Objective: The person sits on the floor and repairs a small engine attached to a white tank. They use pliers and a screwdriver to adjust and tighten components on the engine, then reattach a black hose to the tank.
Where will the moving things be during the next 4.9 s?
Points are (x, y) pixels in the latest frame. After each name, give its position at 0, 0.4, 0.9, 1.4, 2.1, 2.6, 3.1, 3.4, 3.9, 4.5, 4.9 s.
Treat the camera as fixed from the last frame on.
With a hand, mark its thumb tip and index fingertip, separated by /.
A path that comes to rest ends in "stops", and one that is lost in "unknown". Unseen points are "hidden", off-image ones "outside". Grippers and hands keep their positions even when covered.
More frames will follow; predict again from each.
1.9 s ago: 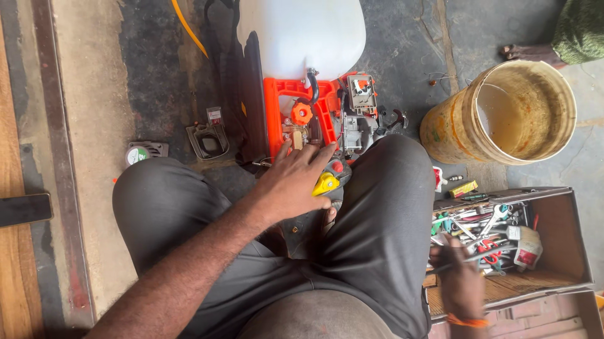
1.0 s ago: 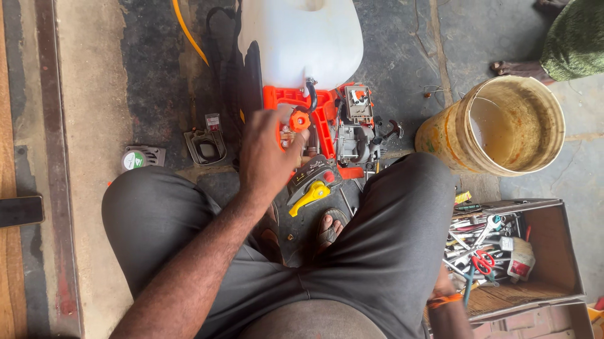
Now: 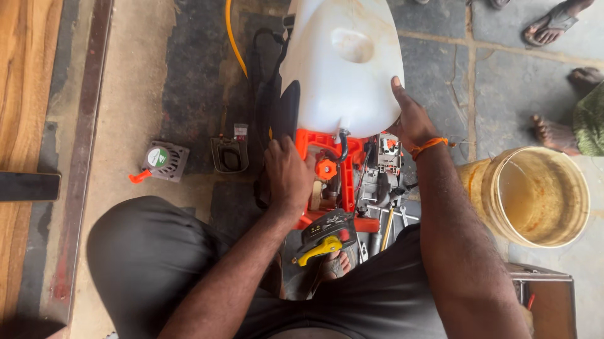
backpack sprayer with white tank and orange engine: (340, 104) (333, 115) (362, 104) (352, 117) (344, 122) (347, 112) (352, 123) (346, 117) (327, 113) (315, 124) (314, 136)
left hand: (310, 154)/(288, 142) (297, 170)/(274, 152) (310, 157)/(285, 138) (294, 141)/(269, 126) (292, 139)/(261, 124) (291, 127)/(259, 111) (293, 149)/(266, 133) (282, 144)/(261, 125) (261, 134)/(256, 126) (257, 132)/(251, 129) (296, 173)/(297, 174)
right hand: (397, 81)/(384, 92) (379, 85)/(377, 103) (405, 124)/(402, 107) (396, 156)/(408, 137) (455, 328)/(434, 309) outside/(381, 319) outside/(424, 309) (555, 294)/(543, 264) (473, 241)/(499, 230) (471, 235)/(496, 231) (364, 230)/(366, 207)

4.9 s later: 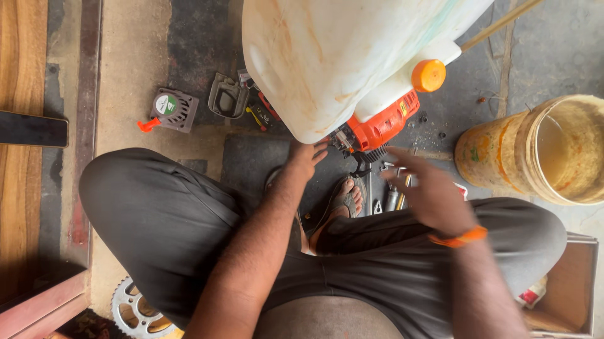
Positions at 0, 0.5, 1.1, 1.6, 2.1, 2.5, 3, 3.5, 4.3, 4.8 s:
left hand: (314, 123)/(314, 126) (320, 116)/(319, 114) (326, 119)/(323, 123) (330, 108)/(332, 104) (316, 102)/(324, 94) (326, 117)/(327, 119) (325, 113)/(331, 114) (321, 112)/(324, 116) (325, 114)/(330, 111) (322, 117)/(330, 115)
right hand: (391, 175)/(395, 152) (342, 174)/(348, 144) (344, 175)/(354, 136) (343, 168)/(351, 137) (344, 166)/(345, 132) (355, 169)/(351, 136) (353, 170)/(353, 137) (343, 173)/(359, 133) (337, 175)/(357, 132) (337, 176)/(356, 133)

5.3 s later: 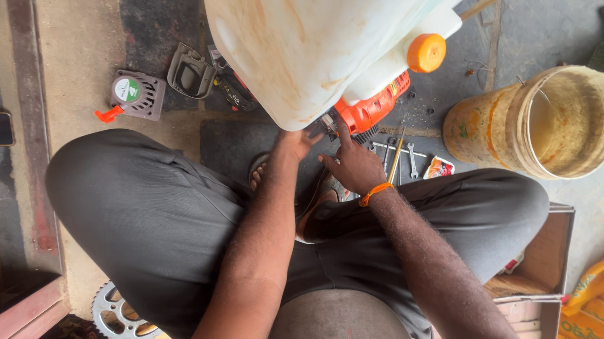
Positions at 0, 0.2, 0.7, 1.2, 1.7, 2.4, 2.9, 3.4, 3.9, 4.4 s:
left hand: (303, 99)/(309, 99) (306, 99)/(309, 100) (308, 96)/(315, 93) (310, 98)/(312, 98) (301, 85)/(299, 79) (293, 84)/(300, 79) (299, 103)/(300, 103) (294, 120)/(295, 123) (307, 113)/(309, 115) (300, 119)/(295, 122)
right hand: (323, 160)/(345, 115) (324, 161)/(344, 115) (323, 161)/(346, 116) (322, 160)/(346, 114) (326, 161)/(344, 115) (328, 160)/(343, 112) (327, 162)/(341, 118) (502, 205)/(500, 187) (364, 211)/(358, 206) (408, 228)/(410, 227)

